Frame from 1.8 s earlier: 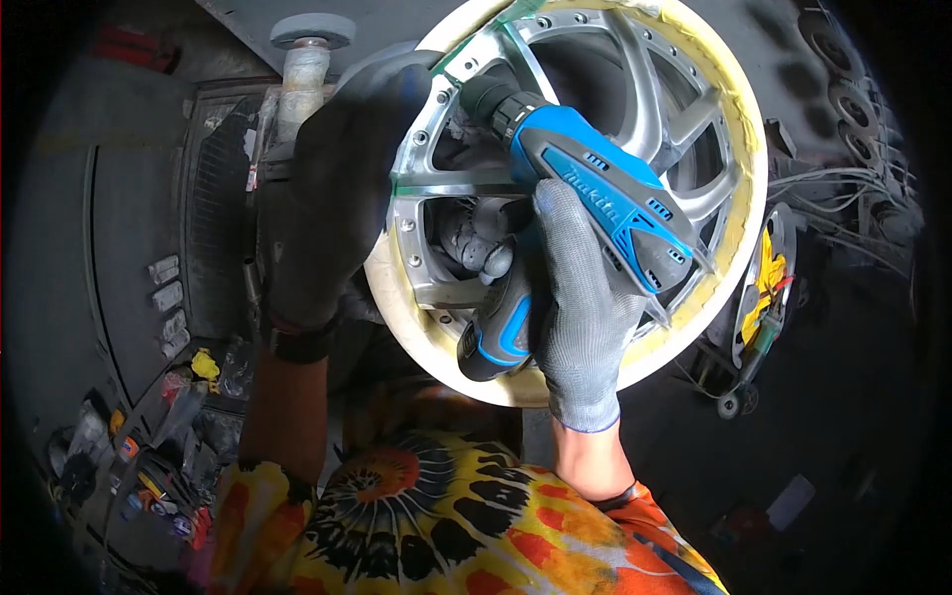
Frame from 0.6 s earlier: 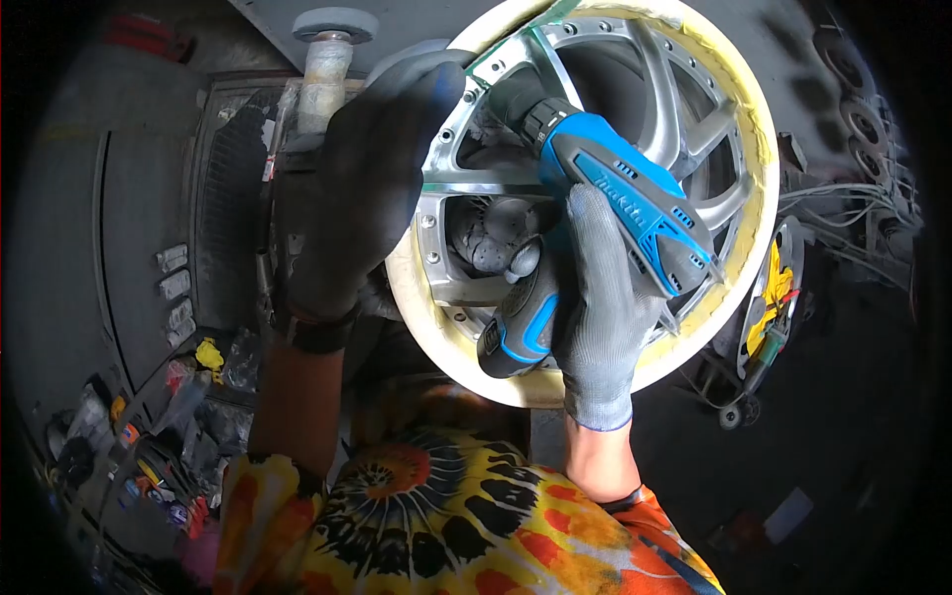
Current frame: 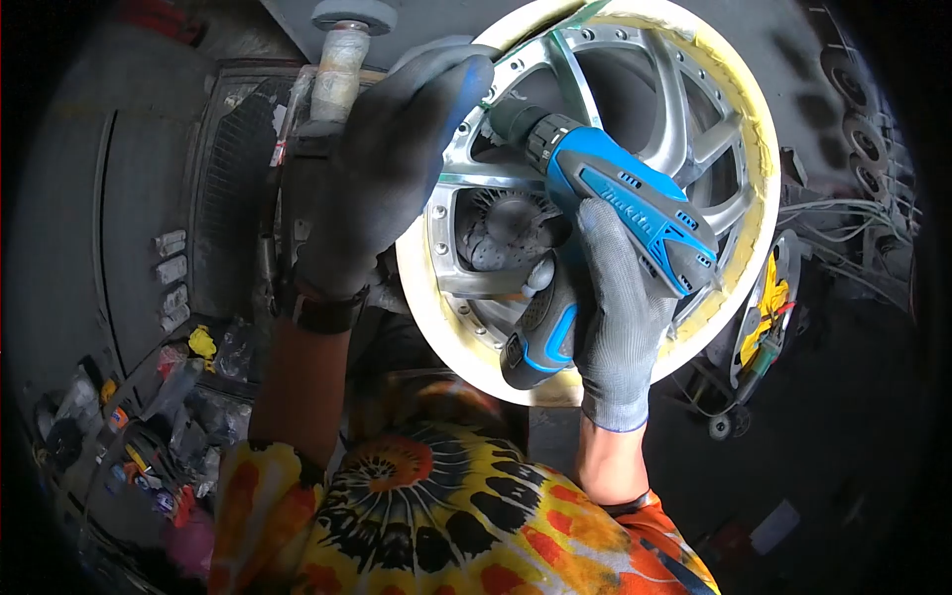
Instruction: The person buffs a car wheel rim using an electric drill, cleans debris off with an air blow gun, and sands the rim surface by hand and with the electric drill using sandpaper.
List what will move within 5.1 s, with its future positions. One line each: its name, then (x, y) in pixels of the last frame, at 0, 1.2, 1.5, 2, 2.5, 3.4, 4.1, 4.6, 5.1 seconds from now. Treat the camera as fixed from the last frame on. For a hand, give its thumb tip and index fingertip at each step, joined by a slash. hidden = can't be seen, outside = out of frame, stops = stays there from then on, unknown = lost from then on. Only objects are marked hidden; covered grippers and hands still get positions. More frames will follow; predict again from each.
blue Makita cordless drill: (613, 190) (601, 174) (615, 145) (612, 134) (600, 118) (608, 115) (621, 120) (610, 116) (604, 120)
left hand: (455, 116)/(486, 64) (465, 101)/(484, 58) (466, 83)/(487, 54) (470, 80)/(487, 55) (469, 79)/(488, 54) (476, 95)/(489, 54) (473, 90)/(483, 53) (466, 76)/(491, 54) (469, 91)/(483, 54)
right hand: (590, 217)/(574, 194) (591, 208)/(583, 187) (611, 181)/(597, 165) (613, 162)/(596, 148) (610, 151)/(590, 136) (618, 152)/(598, 135) (621, 156)/(608, 139) (611, 151)/(595, 135) (611, 158)/(593, 141)

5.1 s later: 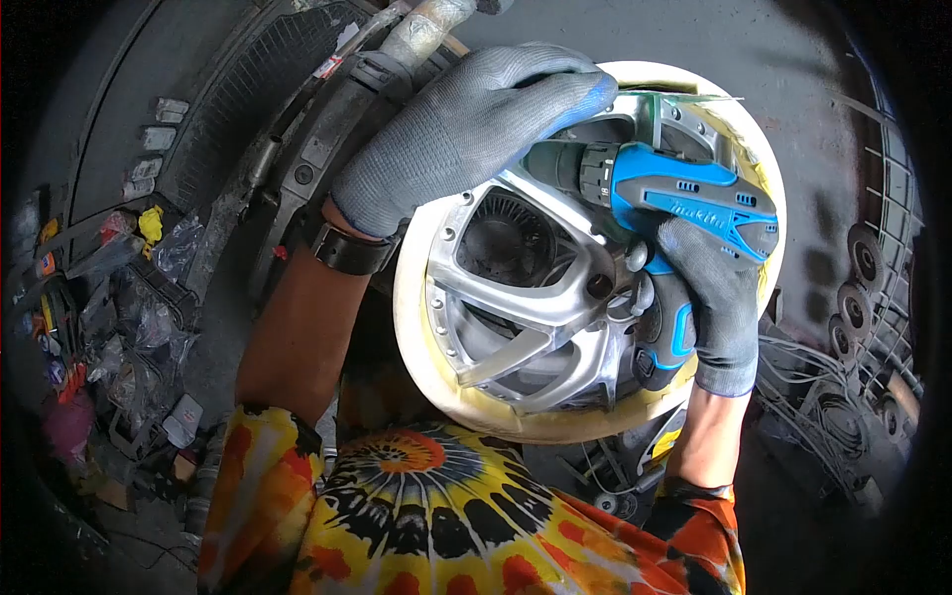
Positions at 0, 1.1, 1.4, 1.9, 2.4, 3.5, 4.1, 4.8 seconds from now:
blue Makita cordless drill: (675, 195) (686, 208) (682, 205) (675, 198) (676, 196) (681, 198) (684, 205) (787, 366)
left hand: (589, 107)/(606, 83) (597, 98)/(608, 82) (596, 93)/(607, 85) (594, 89)/(608, 85) (593, 91)/(604, 82) (591, 88)/(604, 82) (587, 90)/(603, 85) (581, 98)/(599, 88)
right hand: (667, 229)/(655, 207) (679, 245)/(665, 224) (673, 236)/(659, 220) (664, 226)/(654, 206) (668, 224)/(655, 205) (670, 229)/(658, 211) (670, 237)/(660, 215) (782, 422)/(764, 360)

